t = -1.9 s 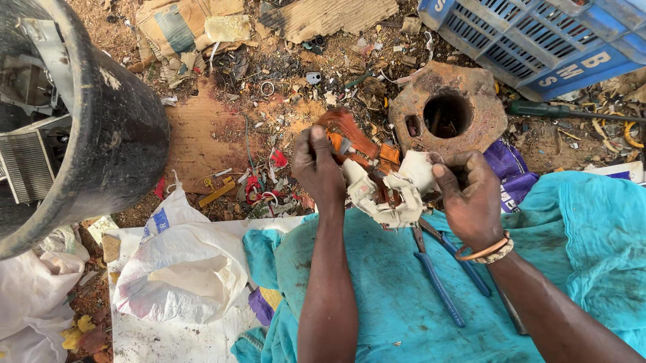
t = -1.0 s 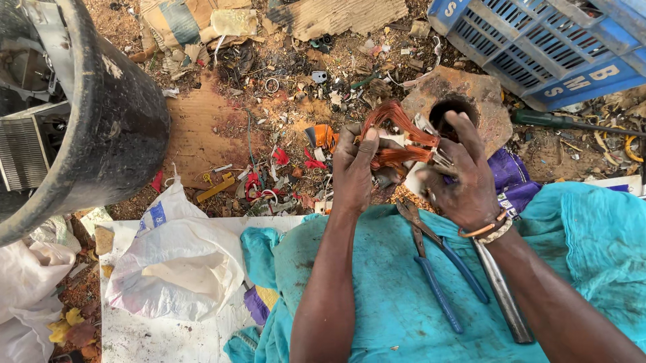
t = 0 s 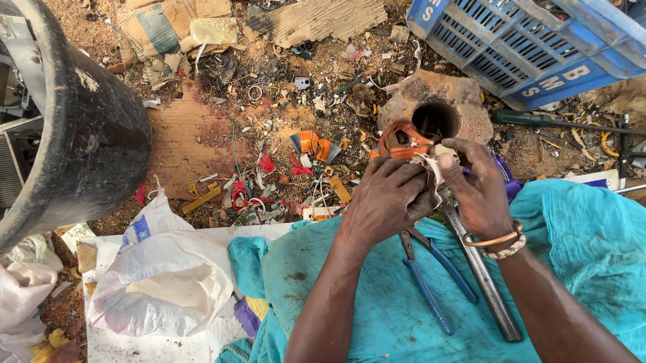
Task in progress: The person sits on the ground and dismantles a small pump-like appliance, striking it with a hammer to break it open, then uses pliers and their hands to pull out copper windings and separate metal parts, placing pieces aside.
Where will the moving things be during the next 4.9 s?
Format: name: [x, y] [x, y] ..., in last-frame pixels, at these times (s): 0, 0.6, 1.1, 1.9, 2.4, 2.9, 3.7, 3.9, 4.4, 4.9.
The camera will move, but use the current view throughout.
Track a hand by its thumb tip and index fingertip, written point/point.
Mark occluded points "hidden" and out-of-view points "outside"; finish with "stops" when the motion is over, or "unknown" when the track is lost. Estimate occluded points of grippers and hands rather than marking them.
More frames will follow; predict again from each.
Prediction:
white plastic coil housing: [434, 171] [411, 164] [410, 187] [419, 138] [403, 154] [442, 159] [442, 162] [445, 159] [439, 156] [444, 164]
copper wire coil: [402, 139] [398, 119] [360, 153] [369, 142] [361, 151] [365, 155] [401, 161] [404, 167] [396, 158] [400, 193]
copper wire coil: hidden hidden [402, 150] [422, 141] [413, 151] [401, 158] hidden hidden hidden hidden
left hand: [432, 200]/[428, 178] [394, 164]/[388, 152] [335, 140]/[332, 135] [349, 142]/[354, 147] [340, 137]/[347, 144] [346, 136]/[343, 141] [422, 170]/[412, 154] [422, 168]/[418, 155] [426, 184]/[437, 167] [418, 177]/[422, 166]
right hand: [448, 159]/[445, 144] [435, 176]/[435, 175] [435, 199]/[428, 195] [412, 191]/[446, 150] [424, 211]/[430, 189] [464, 209]/[474, 191] [474, 199]/[484, 179] [471, 196]/[483, 176] [470, 186]/[489, 172] [485, 190]/[489, 167]

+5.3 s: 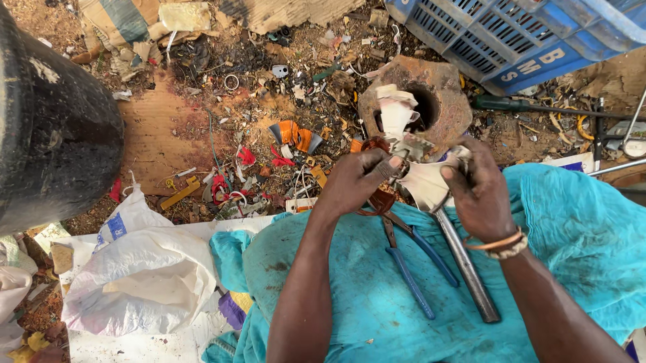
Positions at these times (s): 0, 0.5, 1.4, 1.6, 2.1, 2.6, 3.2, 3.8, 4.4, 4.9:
white plastic coil housing: [414, 149] [393, 129] [399, 131] [397, 133] [382, 128] [387, 130] [387, 130] [384, 132] [384, 140] [384, 138]
copper wire coil: [378, 187] [373, 156] hidden hidden hidden [364, 155] [363, 157] hidden hidden hidden
blue-handled cutting pliers: [405, 247] [405, 247] [450, 269] [443, 247] [417, 210] [424, 218] [416, 215] [418, 222] [413, 227] [409, 226]
left hand: [402, 166]/[389, 170] [370, 143]/[366, 138] [380, 139]/[376, 138] [382, 141]/[378, 137] [379, 148]/[375, 144] [382, 156]/[379, 150] [380, 162]/[377, 158] [370, 152]/[369, 154] [375, 160]/[369, 151] [374, 158]/[368, 147]
right hand: [441, 169]/[451, 145] [414, 138]/[431, 103] [459, 300]/[428, 241] [462, 282]/[418, 235] [425, 229]/[393, 201] [427, 242]/[404, 217] [414, 240]/[404, 212] [418, 244]/[406, 222] [415, 264]/[404, 219] [413, 262]/[403, 213]

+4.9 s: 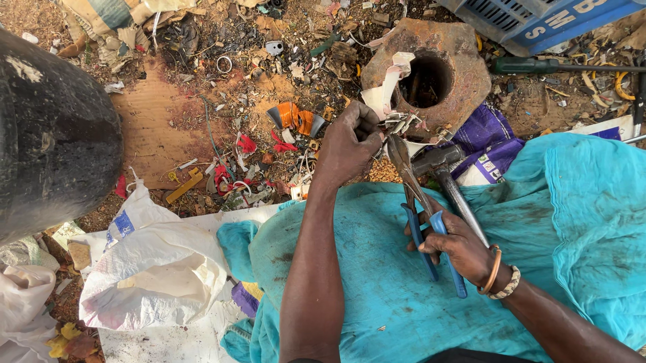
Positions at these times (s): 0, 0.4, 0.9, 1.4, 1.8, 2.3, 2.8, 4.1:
white plastic coil housing: [392, 113] [391, 115] [390, 116] [390, 122] [406, 113] [451, 119] [456, 132] [431, 121]
copper wire coil: hidden hidden hidden [364, 136] [379, 140] [400, 146] [422, 152] [392, 122]
blue-handled cutting pliers: [421, 208] [418, 208] [424, 210] [433, 238] [439, 206] stops
left hand: [380, 137]/[374, 125] [381, 136]/[375, 123] [374, 134]/[369, 124] [346, 136]/[335, 106] [391, 123]/[386, 112] [412, 129]/[388, 92] [435, 160]/[428, 131] [408, 120]/[404, 111]
right hand: [426, 245]/[414, 193] [423, 244]/[417, 190] [418, 238]/[413, 194] [426, 243]/[431, 231] [410, 177]/[433, 129] [478, 146]/[478, 115] [498, 160]/[472, 136] [455, 212]/[476, 174]

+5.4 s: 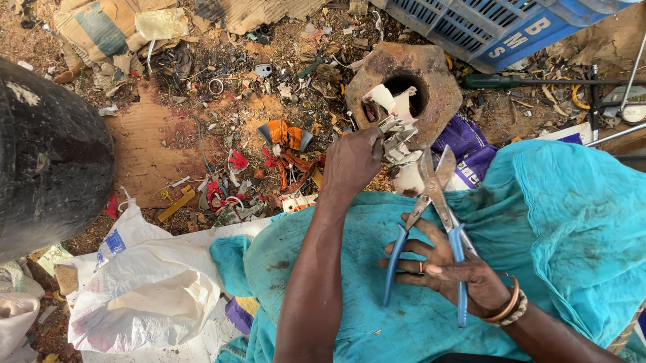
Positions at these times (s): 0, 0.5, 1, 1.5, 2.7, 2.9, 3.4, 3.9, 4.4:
white plastic coil housing: [399, 133] [414, 144] [418, 143] [420, 141] [405, 142] [393, 151] [390, 148] [401, 139] [414, 137]
blue-handled cutting pliers: [430, 220] [418, 223] [419, 221] [423, 220] [408, 227] [409, 261] [428, 259] [446, 257] [451, 244]
left hand: [379, 143]/[379, 138] [385, 161]/[395, 142] [398, 156]/[396, 148] [397, 148]/[390, 140] [379, 133]/[377, 132] [325, 127]/[323, 127] [389, 170]/[369, 164] [377, 146]/[375, 146] [390, 130]/[388, 125]
right hand: [431, 270]/[403, 219] [432, 252]/[390, 225] [415, 242]/[403, 221] [422, 234]/[404, 219] [411, 249]/[389, 225] [420, 280]/[393, 257] [432, 280]/[420, 255] [456, 297]/[437, 259] [470, 297]/[444, 250]

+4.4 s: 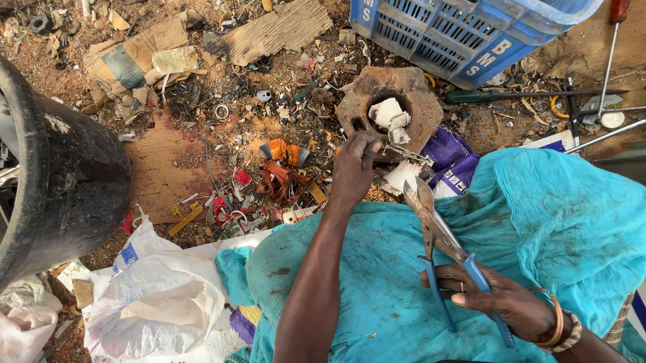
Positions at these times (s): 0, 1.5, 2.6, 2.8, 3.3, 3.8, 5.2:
white plastic coil housing: [400, 149] [411, 160] [392, 125] [403, 111] [400, 121] stops
blue-handled cutting pliers: [444, 250] [453, 225] [445, 182] [446, 199] [424, 188] [424, 186] [401, 227]
left hand: [379, 144]/[377, 139] [401, 178]/[372, 148] [373, 147]/[365, 123] [390, 148]/[385, 124] [373, 144]/[364, 124] [372, 146]/[365, 141] [380, 154]/[375, 149]
right hand: [461, 299]/[437, 256] [452, 258]/[436, 239] [431, 200]/[445, 162] [438, 229]/[446, 190] [420, 207]/[420, 189] [425, 200]/[420, 195] [404, 247]/[396, 230]

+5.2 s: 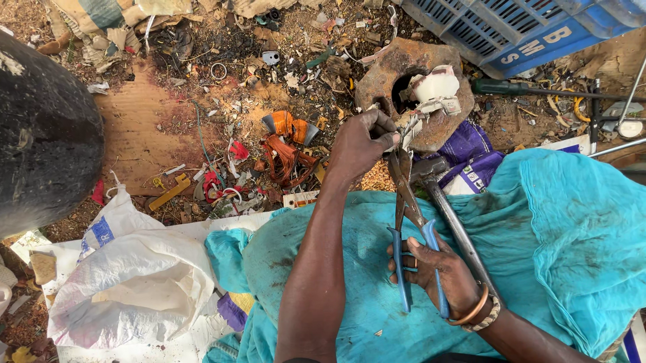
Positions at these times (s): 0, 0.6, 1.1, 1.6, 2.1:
blue-handled cutting pliers: [411, 220] [400, 218] [401, 212] [407, 217] [438, 224]
left hand: [397, 140]/[391, 134] [398, 141]/[391, 130] [396, 139]/[391, 130] [393, 136]/[388, 127] [401, 153]/[394, 144]
right hand: [414, 242]/[403, 222] [399, 234]/[381, 219] [405, 224]/[376, 214] [404, 235]/[387, 220] [439, 246]/[422, 222]

